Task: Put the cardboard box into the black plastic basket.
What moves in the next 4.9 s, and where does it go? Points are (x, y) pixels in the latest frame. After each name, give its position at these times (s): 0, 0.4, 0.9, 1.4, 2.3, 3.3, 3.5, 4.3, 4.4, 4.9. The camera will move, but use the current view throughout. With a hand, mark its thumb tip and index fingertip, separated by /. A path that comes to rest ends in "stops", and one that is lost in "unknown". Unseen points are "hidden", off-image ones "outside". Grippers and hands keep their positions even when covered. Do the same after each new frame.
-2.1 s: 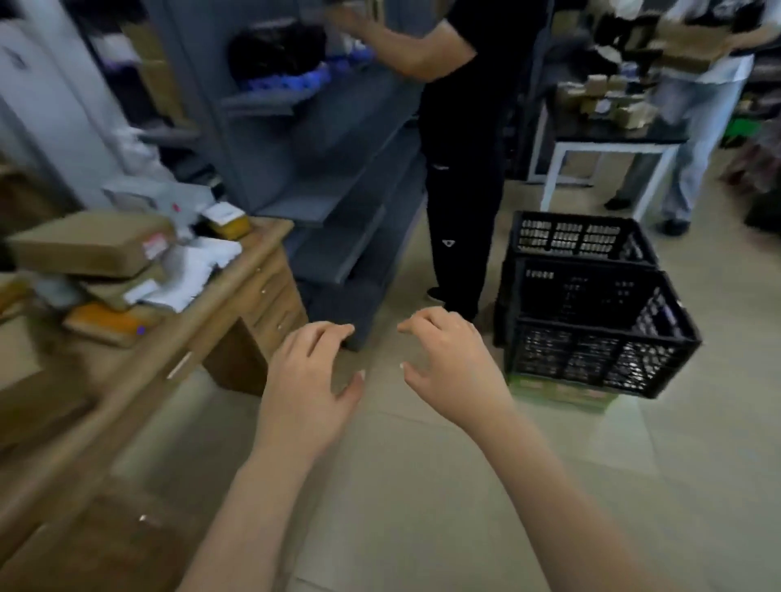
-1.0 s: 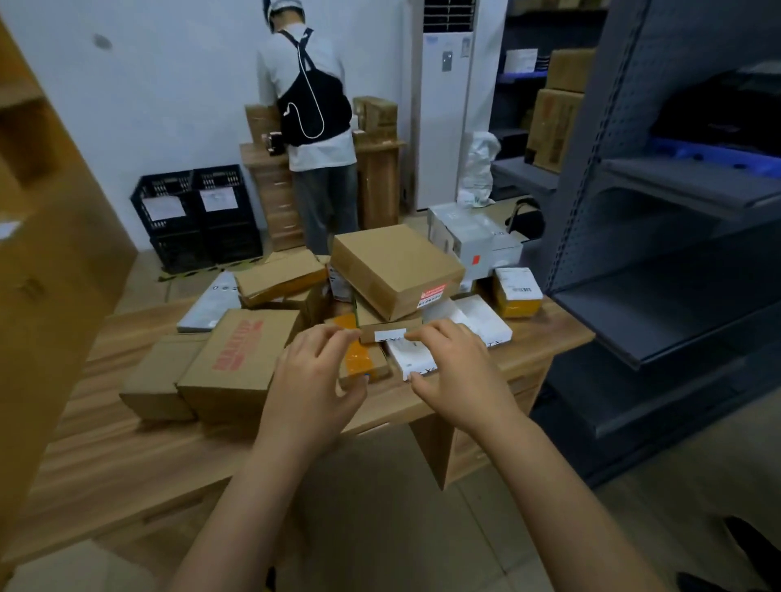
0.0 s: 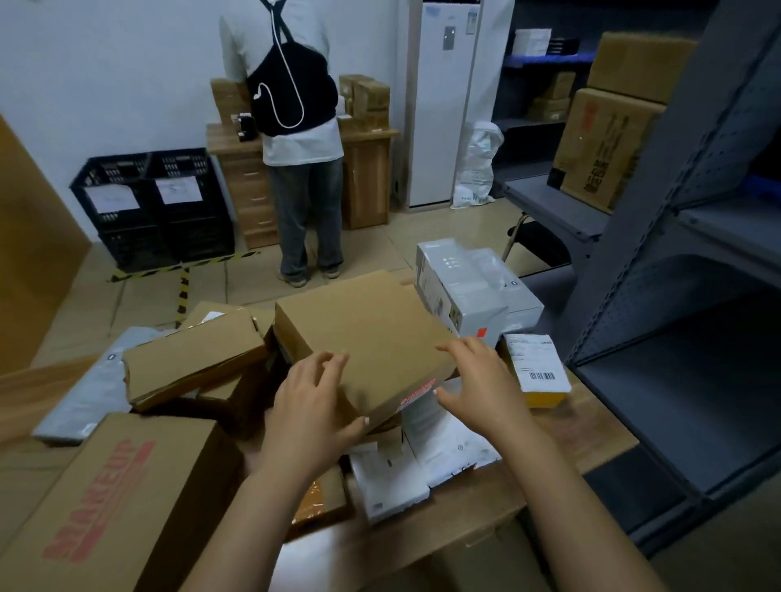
large square cardboard box labeled 济宁: (364, 342) (366, 345) (367, 345) (343, 313) (133, 461) (149, 455) (149, 439) outside outside outside
left hand: (372, 410)/(347, 340) (385, 409)/(330, 350) (385, 417)/(317, 358) (363, 403)/(283, 344) outside outside outside outside outside outside
right hand: (434, 384)/(435, 339) (445, 379)/(439, 332) (436, 381)/(435, 317) (424, 362)/(426, 295) (208, 533)/(220, 432) (207, 542)/(249, 422) (174, 539)/(221, 412) outside outside outside

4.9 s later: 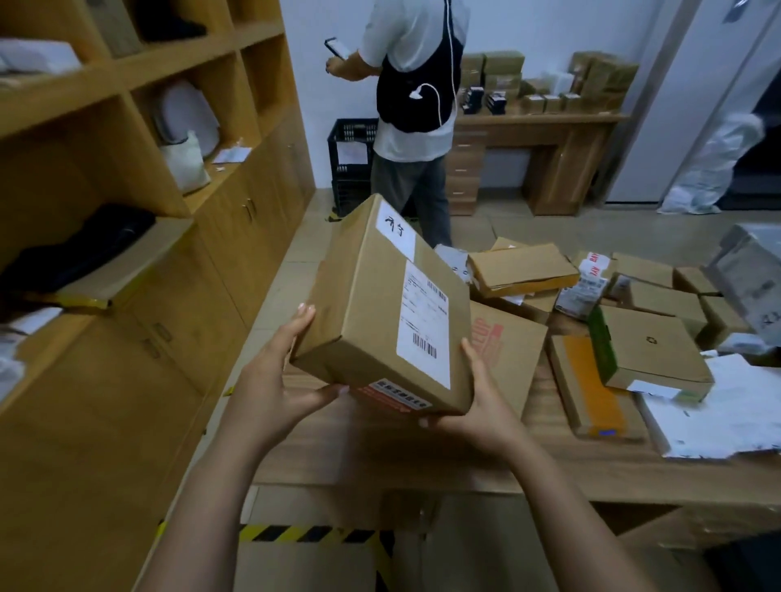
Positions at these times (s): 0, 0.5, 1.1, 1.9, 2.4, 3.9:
large square cardboard box labeled 济宁: (388, 308) (472, 321) (496, 345) (531, 194) (524, 190) (448, 252)
left hand: (347, 392)/(316, 303) (431, 409)/(394, 360) (457, 420)/(413, 340) (465, 347)/(397, 238) (451, 353)/(380, 239) (438, 393)/(337, 312)
right hand: (420, 423)/(466, 333) (516, 411)/(556, 320) (542, 428)/(594, 351) (585, 343)/(668, 247) (574, 350)/(668, 255) (516, 360)/(549, 257)

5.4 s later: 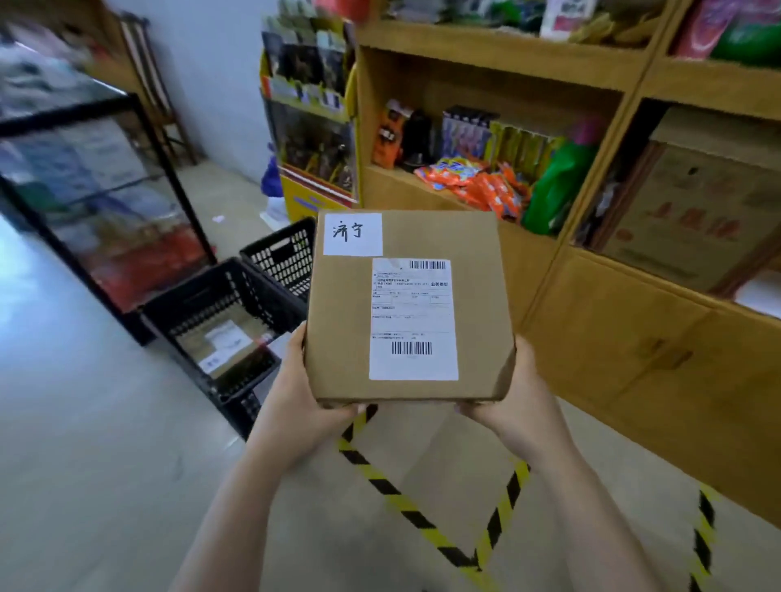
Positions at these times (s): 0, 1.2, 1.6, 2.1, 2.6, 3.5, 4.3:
large square cardboard box labeled 济宁: (409, 305) (174, 226) (196, 271) (208, 304) (205, 316) (199, 311) (194, 281)
left hand: (367, 405)/(309, 319) (183, 277)/(125, 263) (204, 317)/(160, 309) (219, 341)/(184, 343) (221, 358)/(175, 354) (213, 340)/(198, 325) (191, 359)/(161, 351)
right hand: (452, 398)/(496, 329) (235, 261)/(239, 225) (246, 296)/(248, 267) (247, 322)/(250, 298) (247, 335)/(248, 311) (224, 334)/(209, 318) (191, 325)/(167, 321)

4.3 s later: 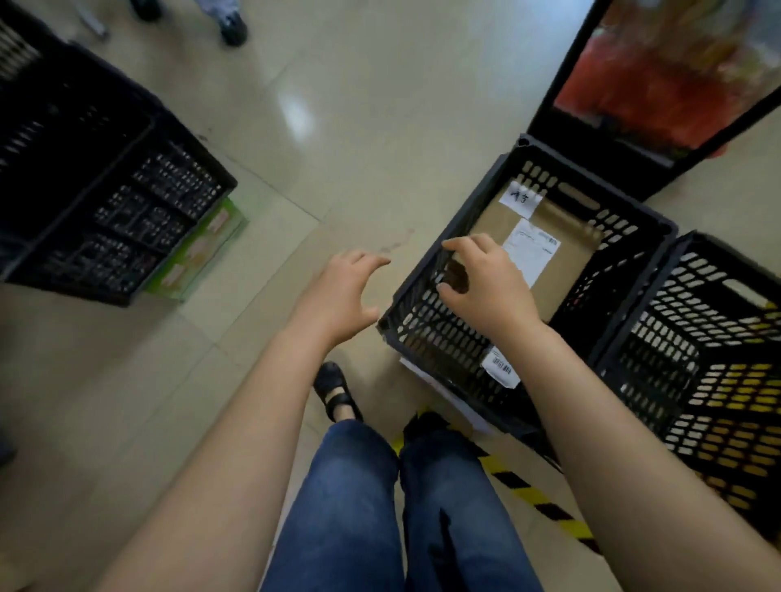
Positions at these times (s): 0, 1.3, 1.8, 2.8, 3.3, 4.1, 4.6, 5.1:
left hand: (378, 308)/(387, 256) outside unknown
right hand: (440, 280)/(443, 239) outside unknown

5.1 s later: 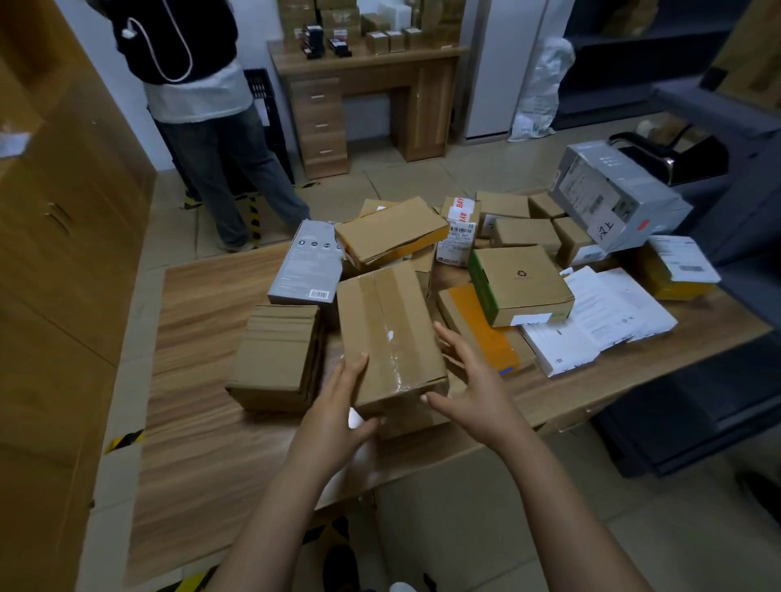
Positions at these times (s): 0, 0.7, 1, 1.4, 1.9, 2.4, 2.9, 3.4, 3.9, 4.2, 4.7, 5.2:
MAKEUP cardboard box labeled 汶上: (390, 342) (387, 348) (403, 362) (408, 347) (474, 223) (669, 150) outside outside outside outside outside hidden
left hand: (386, 418)/(365, 347) (376, 429)/(333, 349) (388, 441)/(353, 375) (398, 424)/(353, 352) (466, 360)/(386, 245) (603, 375)/(536, 205) (741, 416)/(683, 229) outside/(721, 254) (719, 417)/(699, 257) (704, 417)/(685, 261) outside unknown
right hand: (421, 398)/(436, 322) (412, 418)/(439, 344) (434, 422)/(461, 346) (439, 419)/(462, 347) (498, 356)/(569, 249) (681, 376)/outside outside outside outside (754, 442)/outside outside unknown

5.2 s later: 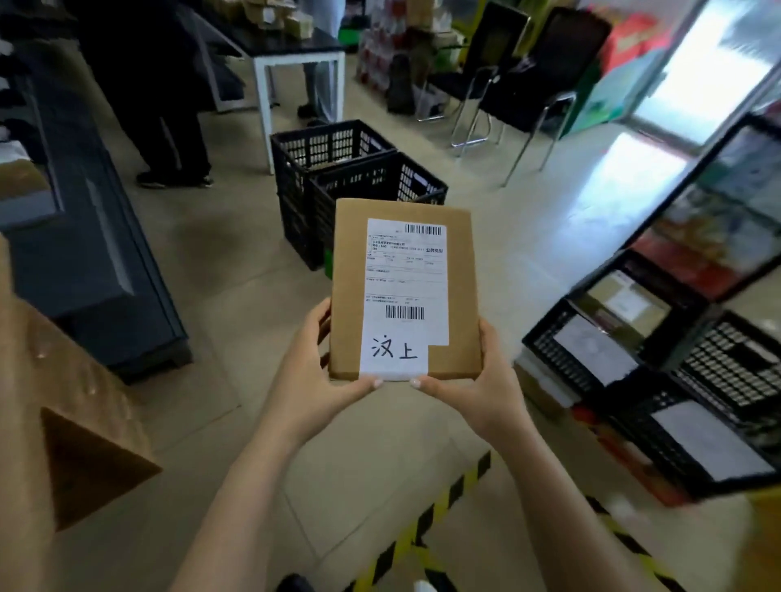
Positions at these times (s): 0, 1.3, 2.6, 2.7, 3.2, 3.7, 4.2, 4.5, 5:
MAKEUP cardboard box labeled 汶上: (405, 289) outside outside (778, 375) (723, 380) (719, 373) (719, 373) (734, 366) (734, 366)
left hand: (384, 380)/(341, 292) outside outside/(764, 344) (761, 387)/(740, 355) (710, 392)/(692, 361) (701, 390)/(714, 364) (699, 382)/(710, 366) (738, 360)/(747, 349) (777, 336)/outside
right hand: (411, 385)/(457, 316) outside outside (771, 396)/outside (713, 397)/(741, 404) (712, 395)/(739, 385) (722, 392)/(730, 383) (772, 370)/(780, 362) outside

